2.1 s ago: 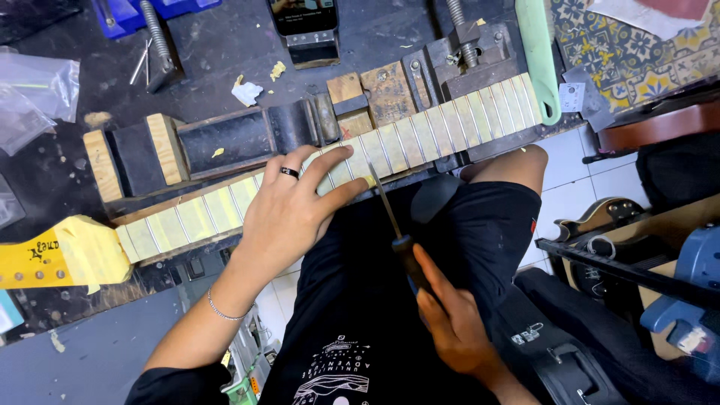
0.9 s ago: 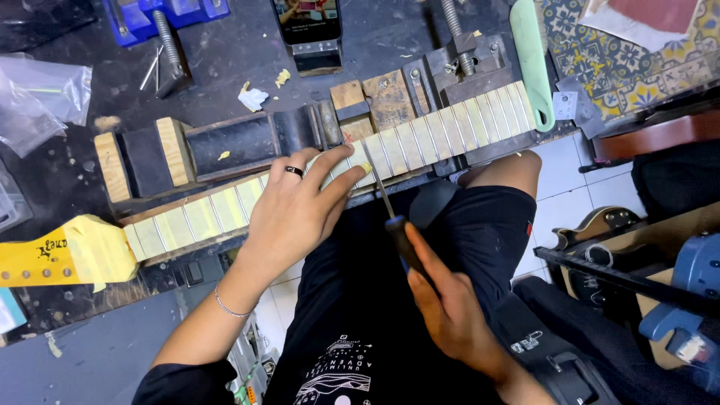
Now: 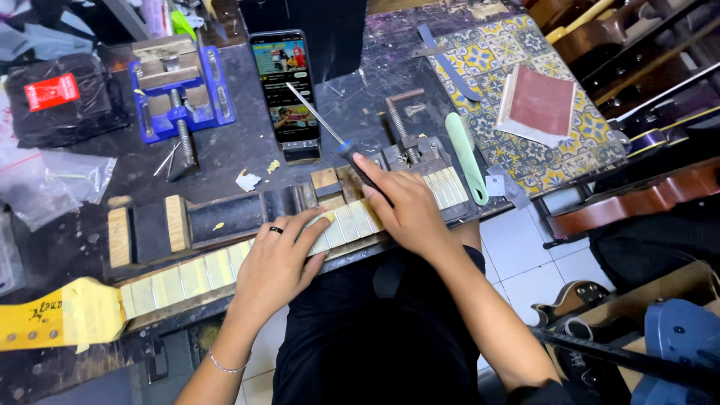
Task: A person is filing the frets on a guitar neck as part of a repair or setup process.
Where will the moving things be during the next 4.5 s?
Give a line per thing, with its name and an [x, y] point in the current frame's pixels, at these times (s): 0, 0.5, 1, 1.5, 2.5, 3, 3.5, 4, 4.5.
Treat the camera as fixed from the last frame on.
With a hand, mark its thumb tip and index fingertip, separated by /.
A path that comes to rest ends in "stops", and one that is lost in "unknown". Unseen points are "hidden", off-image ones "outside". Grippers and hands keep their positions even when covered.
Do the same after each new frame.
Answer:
fret file with black and blue handle: [343, 145] [331, 160] [335, 163] [334, 164] [339, 157] [341, 153] [340, 163] stops
left hand: [321, 253]/[328, 221] [321, 257]/[313, 215] stops
right hand: [368, 191]/[357, 161] [358, 192]/[342, 165] [360, 192]/[346, 166] [358, 193]/[348, 165] [363, 189]/[355, 161] [365, 187]/[358, 158] [364, 190]/[355, 165] stops

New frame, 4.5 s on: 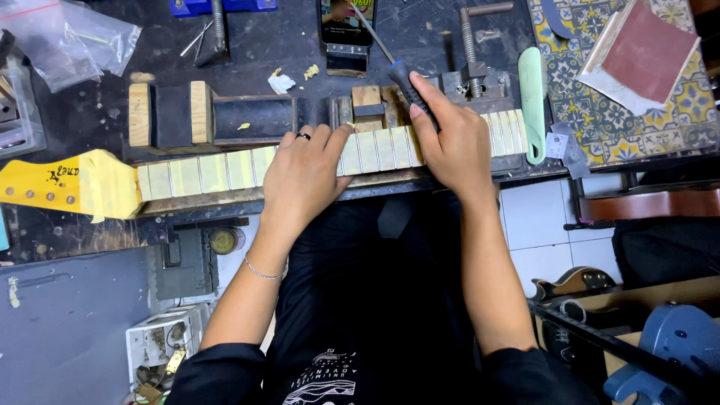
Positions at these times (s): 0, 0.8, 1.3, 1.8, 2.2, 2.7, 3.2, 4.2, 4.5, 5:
fret file with black and blue handle: [396, 66] [395, 65] [394, 66] [397, 65] [398, 64] [397, 64] [395, 65] [402, 231] [414, 234] [406, 230]
left hand: [344, 182]/[346, 129] [343, 183]/[345, 131] [343, 182]/[345, 130] [378, 193]/[370, 140] [394, 208]/[408, 165] [423, 224]/[441, 208] [407, 210]/[416, 201] [356, 171]/[364, 157] [358, 173]/[372, 162] [357, 170]/[383, 158]
right hand: [419, 110]/[412, 79] [418, 111]/[412, 78] [418, 112]/[414, 79] [416, 109]/[411, 77] [417, 110]/[412, 76] [418, 111]/[414, 79] [417, 109]/[414, 78] [413, 286]/[417, 252] [417, 289]/[426, 256] [401, 281]/[413, 242]

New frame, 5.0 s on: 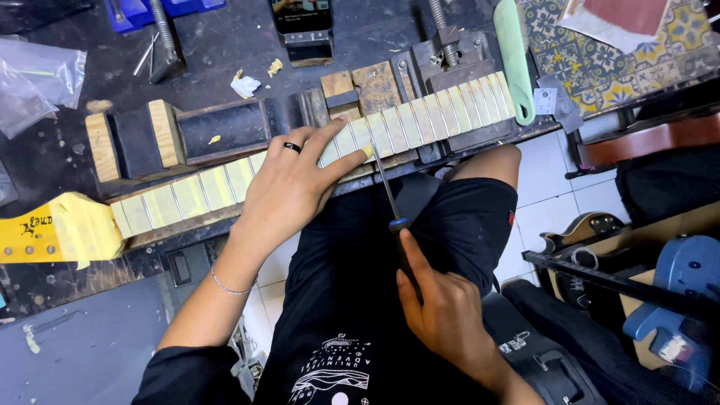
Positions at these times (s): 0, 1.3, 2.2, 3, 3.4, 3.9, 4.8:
fret file with black and blue handle: [398, 222] [385, 235] [369, 188] [376, 214] [369, 190] [378, 216] [377, 208]
left hand: [337, 169]/[361, 153] [315, 176]/[346, 161] [320, 173]/[343, 143] stops
right hand: [402, 275]/[407, 234] [389, 291]/[392, 247] [377, 242]/[373, 194] [385, 270]/[388, 222] [379, 244]/[381, 198] [387, 272]/[390, 228] [387, 266]/[391, 219]

